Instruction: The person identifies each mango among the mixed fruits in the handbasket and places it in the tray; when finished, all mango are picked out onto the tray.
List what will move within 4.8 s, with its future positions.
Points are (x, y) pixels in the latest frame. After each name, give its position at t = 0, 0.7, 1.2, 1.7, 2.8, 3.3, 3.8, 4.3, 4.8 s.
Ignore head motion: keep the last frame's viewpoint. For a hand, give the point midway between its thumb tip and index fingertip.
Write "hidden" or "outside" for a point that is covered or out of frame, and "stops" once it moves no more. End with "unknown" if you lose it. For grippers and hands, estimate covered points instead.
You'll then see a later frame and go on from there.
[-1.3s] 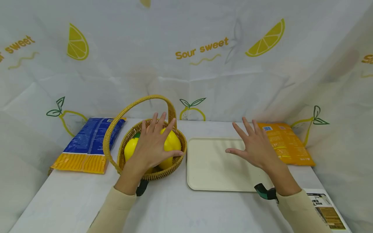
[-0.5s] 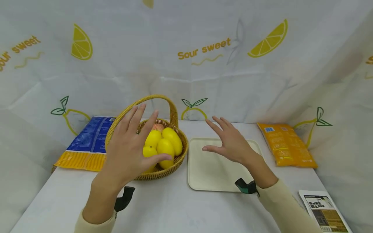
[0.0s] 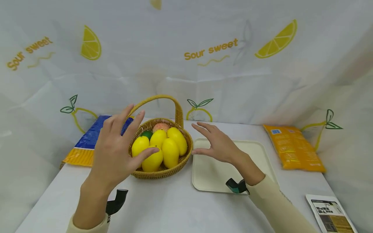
yellow mango: (170, 153) (170, 153) (170, 153) (168, 150) (181, 140) (201, 143) (212, 149) (208, 151) (204, 153)
left hand: (153, 131) (128, 130) (124, 139) (122, 143) (121, 148) stops
right hand: (196, 139) (176, 145) (170, 149) (171, 150) (179, 141) (202, 143) (213, 149) (210, 148) (206, 149)

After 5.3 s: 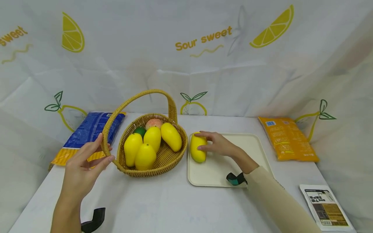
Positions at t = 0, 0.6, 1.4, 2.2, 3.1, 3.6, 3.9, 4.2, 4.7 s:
yellow mango: (198, 148) (197, 146) (206, 146) stops
right hand: (201, 143) (200, 141) (203, 136) (195, 132) (175, 133) (171, 130) (167, 132) stops

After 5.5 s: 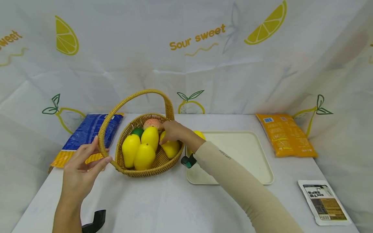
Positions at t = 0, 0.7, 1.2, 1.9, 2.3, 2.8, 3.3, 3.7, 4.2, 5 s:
yellow mango: (170, 144) (170, 146) (170, 146) (169, 144) (168, 142) (174, 135) (193, 124) (209, 125) (217, 131) (217, 142)
right hand: (163, 137) (164, 141) (164, 143) (163, 138) (162, 136) (167, 129) (189, 117) (207, 117) (216, 123) (217, 135)

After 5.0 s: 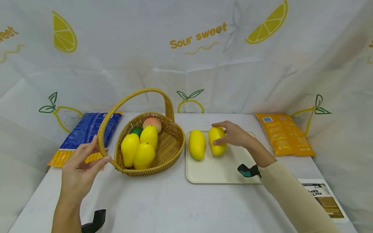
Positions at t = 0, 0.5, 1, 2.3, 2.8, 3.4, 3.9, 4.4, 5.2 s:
right hand: (217, 134) (215, 136) (214, 135) (215, 132) (215, 127) (207, 121) (193, 121) (178, 130) (154, 139)

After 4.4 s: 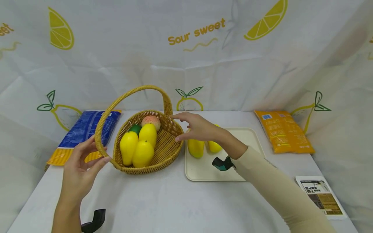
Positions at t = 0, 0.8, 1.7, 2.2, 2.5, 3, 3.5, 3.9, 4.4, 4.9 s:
yellow mango: (143, 154) (143, 154) (143, 154) (143, 154) (143, 155) (144, 155) (146, 152) (149, 148) (157, 145) (169, 136)
right hand: (176, 128) (152, 137) (143, 147) (141, 153) (142, 155) (143, 154) (145, 148) (148, 141) (155, 136) (169, 128)

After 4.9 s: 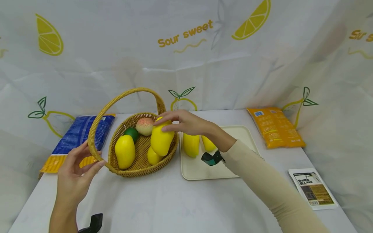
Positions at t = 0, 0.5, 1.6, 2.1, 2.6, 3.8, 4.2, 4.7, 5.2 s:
yellow mango: (162, 137) (179, 130) (224, 124) (228, 127) (229, 135) stops
right hand: (162, 128) (181, 123) (227, 116) (232, 122) (231, 128) (228, 130) stops

